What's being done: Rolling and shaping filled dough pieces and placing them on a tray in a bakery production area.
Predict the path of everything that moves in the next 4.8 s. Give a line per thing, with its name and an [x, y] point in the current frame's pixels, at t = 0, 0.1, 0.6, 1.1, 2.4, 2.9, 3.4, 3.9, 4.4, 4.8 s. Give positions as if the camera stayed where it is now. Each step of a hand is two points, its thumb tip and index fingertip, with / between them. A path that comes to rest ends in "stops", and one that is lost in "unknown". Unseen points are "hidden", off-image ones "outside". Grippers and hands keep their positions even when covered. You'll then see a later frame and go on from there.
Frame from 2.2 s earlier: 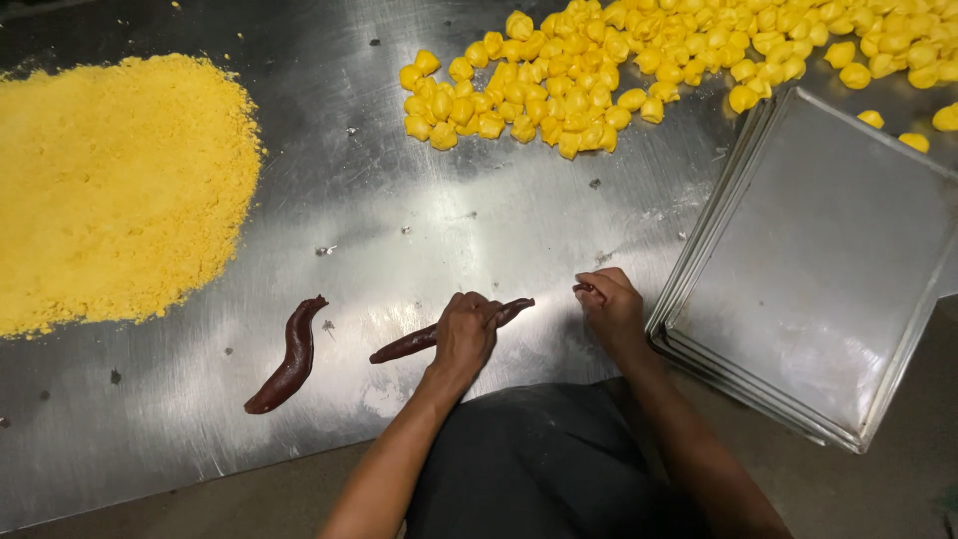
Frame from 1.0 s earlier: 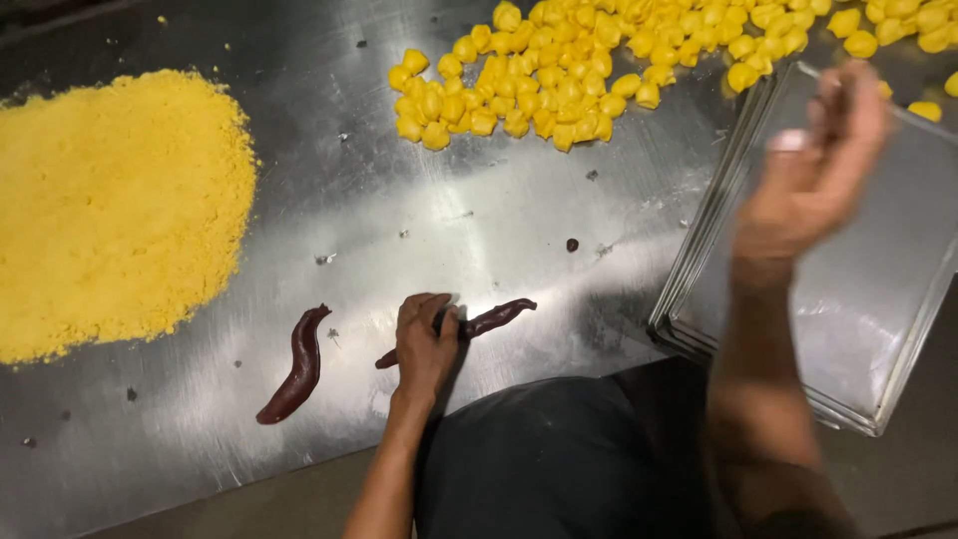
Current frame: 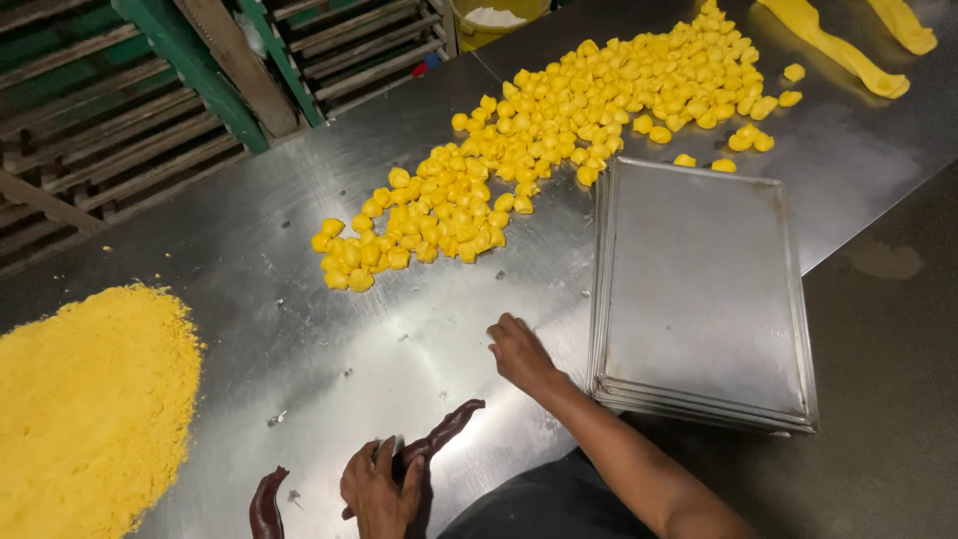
dark brown filling rope: [419, 449] [421, 448] [396, 418] [419, 457] [390, 461] stops
yellow dough piece: hidden hidden hidden hidden [393, 519] [449, 403] [487, 397] [477, 401] [515, 396] [529, 396]
left hand: [418, 462]/[392, 439] [420, 468]/[385, 446] [373, 403]/[332, 387] [395, 436]/[379, 423] [380, 520]/[365, 511] [468, 416]/[437, 397] [489, 398]/[477, 388] [471, 419]/[460, 390] [421, 461]/[418, 426] [415, 465]/[421, 438]
right hand: [493, 349]/[491, 337] [487, 359]/[480, 356] [408, 396]/[399, 356] [473, 482]/[446, 439] [429, 402]/[423, 392] [483, 394]/[463, 392] [493, 392]/[480, 385] [482, 416]/[459, 396] [507, 398]/[496, 388] [461, 375]/[479, 328]

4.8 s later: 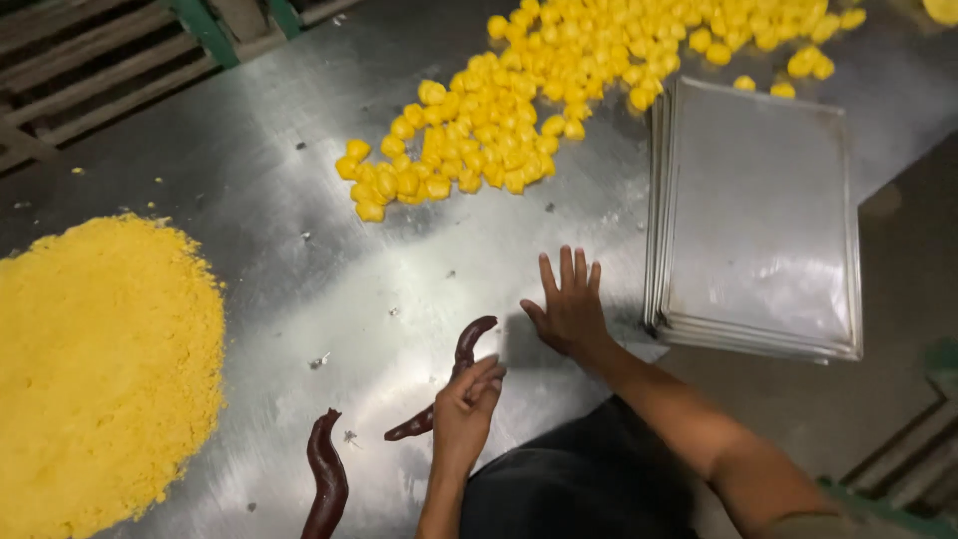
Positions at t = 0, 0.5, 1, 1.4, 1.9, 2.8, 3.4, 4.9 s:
dark brown filling rope: [458, 371] [458, 371] [458, 371] [458, 371] [458, 371] [456, 381] [443, 390] [443, 390]
yellow dough piece: [579, 329] [601, 326] [742, 153] [759, 150] [746, 132] stops
yellow dough piece: hidden hidden hidden hidden [557, 148] [421, 423] [551, 314] hidden
left hand: [497, 391]/[497, 365] [522, 346]/[519, 330] [586, 352]/[577, 345] [593, 209]/[588, 195] [563, 155]/[561, 146] [419, 418]/[415, 409] [579, 333]/[552, 300] [490, 364]/[486, 334]
right hand: [526, 307]/[546, 260] [625, 313]/[617, 287] [763, 148]/[766, 127] [770, 171]/[784, 134] [724, 271]/[715, 262] [484, 337]/[480, 332] [572, 313]/[565, 301] [526, 284]/[538, 253]

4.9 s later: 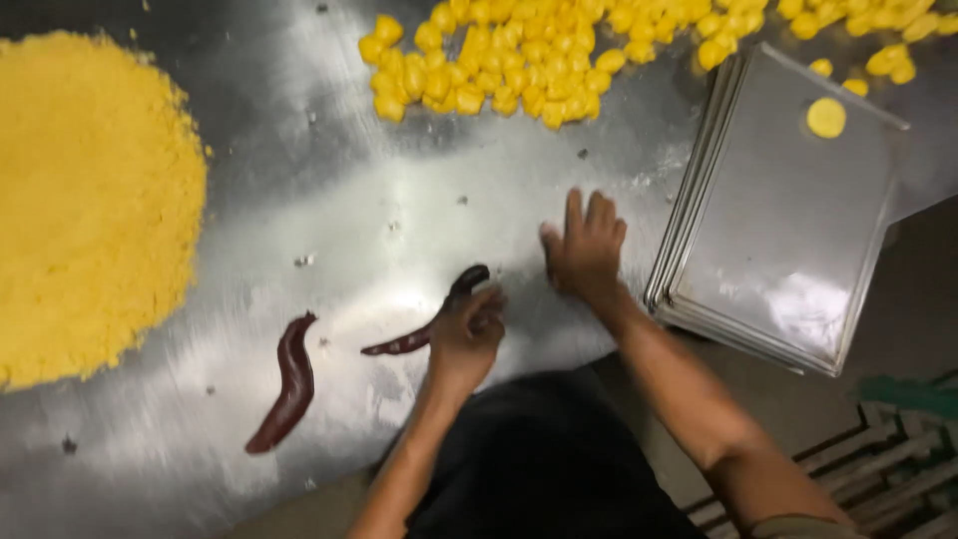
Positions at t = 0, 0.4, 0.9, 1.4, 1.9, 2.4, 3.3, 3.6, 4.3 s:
dark brown filling rope: [434, 325] [434, 325] [434, 325] [434, 325] [434, 325] [437, 329] [409, 337] stops
yellow dough piece: hidden hidden [733, 268] [819, 170] [809, 171] stops
yellow dough piece: hidden hidden hidden [629, 186] [466, 323] [405, 392] [677, 281] [648, 267] [607, 287]
dark filling portion: hidden hidden hidden hidden hidden hidden [640, 276] [612, 263] hidden
left hand: [492, 321]/[495, 289] [527, 283]/[533, 263] [628, 97]/[627, 78] [606, 196]/[590, 182] [451, 324]/[436, 312] [409, 381]/[404, 369] [643, 277]/[631, 262] [614, 284]/[603, 253] [579, 311]/[578, 269]
right hand: [545, 242]/[567, 213] [541, 251]/[572, 213] [750, 267]/[736, 249] [817, 186]/[827, 165] [628, 229]/[620, 219] [478, 302]/[471, 285] [650, 269]/[634, 256] [630, 286]/[614, 251] [577, 302]/[586, 270]

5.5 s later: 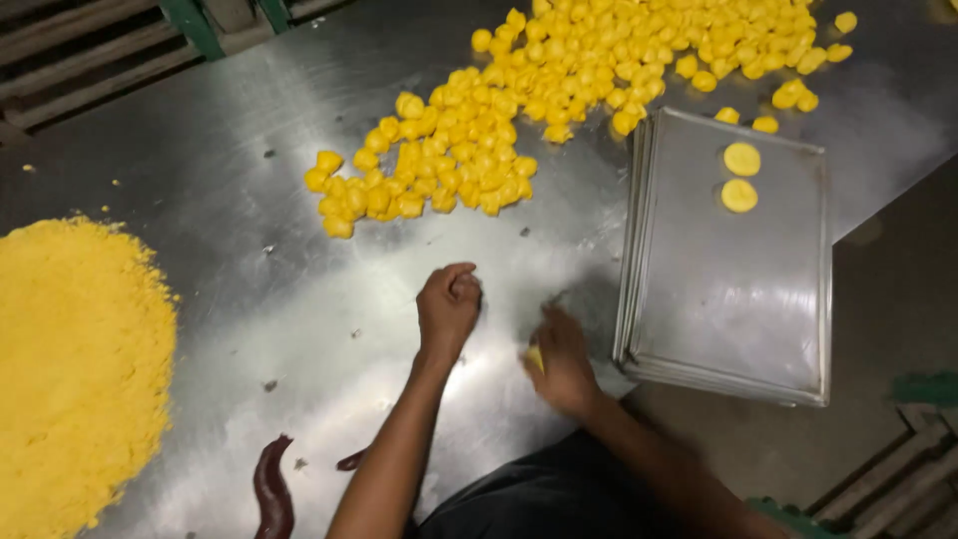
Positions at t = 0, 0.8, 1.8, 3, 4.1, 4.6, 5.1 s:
dark brown filling rope: [353, 461] [353, 461] [399, 396] [376, 427] stops
yellow dough piece: [534, 358] [733, 235] [720, 224] stops
yellow dough piece: hidden [530, 260] [351, 411] [551, 343] [404, 402] [504, 391] [490, 366]
dark filling portion: hidden hidden hidden [551, 341] [406, 402] hidden hidden
left hand: [472, 280]/[473, 266] [528, 260]/[515, 254] [349, 414]/[347, 396] [552, 343]/[539, 324] [413, 404]/[403, 382] [506, 403]/[508, 374] [493, 379]/[488, 356]
right hand: [527, 353]/[537, 329] [730, 248]/[741, 227] [432, 373]/[414, 365] [556, 332]/[559, 318] [465, 356]/[456, 353] [520, 391]/[512, 362] [505, 360]/[499, 348]

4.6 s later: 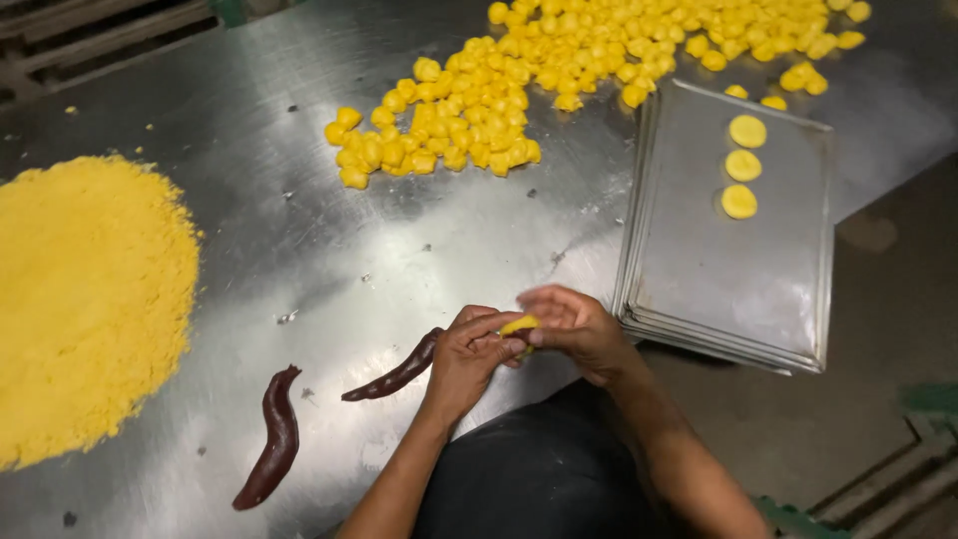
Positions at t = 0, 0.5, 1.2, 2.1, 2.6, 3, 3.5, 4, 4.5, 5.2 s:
yellow dough piece: [518, 328] [504, 313] [540, 315] [628, 296] [682, 284] [734, 243] [718, 242] stops
yellow dough piece: hidden hidden hidden hidden hidden [536, 183] [378, 351] [327, 416] [460, 305] [582, 278]
dark filling portion: hidden hidden hidden hidden hidden hidden hidden hidden [503, 306] [551, 293]
left hand: [520, 337]/[522, 312] [507, 322]/[503, 300] [478, 352]/[472, 310] [466, 294]/[465, 271] [502, 130]/[499, 121] [482, 197]/[474, 186] [362, 379]/[344, 355] [359, 409]/[348, 393] [485, 339]/[448, 307] [543, 309]/[533, 283]
right hand: [533, 329]/[525, 305] [518, 310]/[512, 298] [546, 315]/[537, 311] [505, 285]/[524, 257] [696, 284]/[675, 274] [733, 257]/[737, 238] [559, 304]/[551, 296] [434, 365]/[424, 355] [518, 306]/[502, 301] [569, 298]/[555, 274]

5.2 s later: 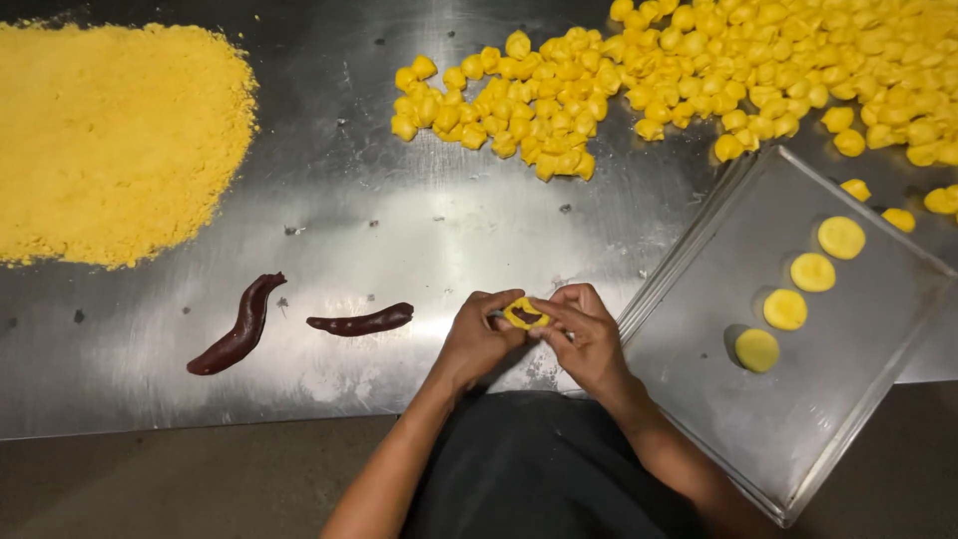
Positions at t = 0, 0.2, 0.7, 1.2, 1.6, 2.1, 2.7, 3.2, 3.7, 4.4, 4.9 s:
dark brown filling rope: [359, 323] [359, 323] [359, 323] [359, 323] [359, 323] [359, 323] [359, 323] [340, 315] [356, 317] stops
yellow dough piece: [525, 313] [522, 318] [516, 328] [517, 332] [517, 335] [697, 403] [714, 381] [721, 389] stops
yellow dough piece: hidden hidden hidden hidden hidden hidden [370, 244] [280, 323] [335, 314] [522, 328] [513, 303]
dark filling portion: hidden hidden hidden hidden hidden hidden hidden hidden [424, 306] [524, 327] hidden
left hand: [514, 326]/[517, 297] [518, 336]/[522, 311] [443, 335]/[456, 289] [391, 327]/[406, 307] [471, 213]/[477, 206] [499, 154]/[482, 156] [372, 241]/[363, 224] [275, 323]/[285, 305] [333, 311]/[341, 301] [520, 321]/[520, 307] [493, 323]/[504, 303]
right hand: [538, 327]/[532, 298] [527, 322]/[529, 306] [515, 322]/[517, 317] [501, 278]/[544, 252] [514, 308]/[540, 296] [689, 410]/[707, 388] [699, 399]/[727, 376] [390, 324]/[387, 293] [419, 312]/[418, 305] [533, 326]/[530, 312] [516, 317]/[512, 302]

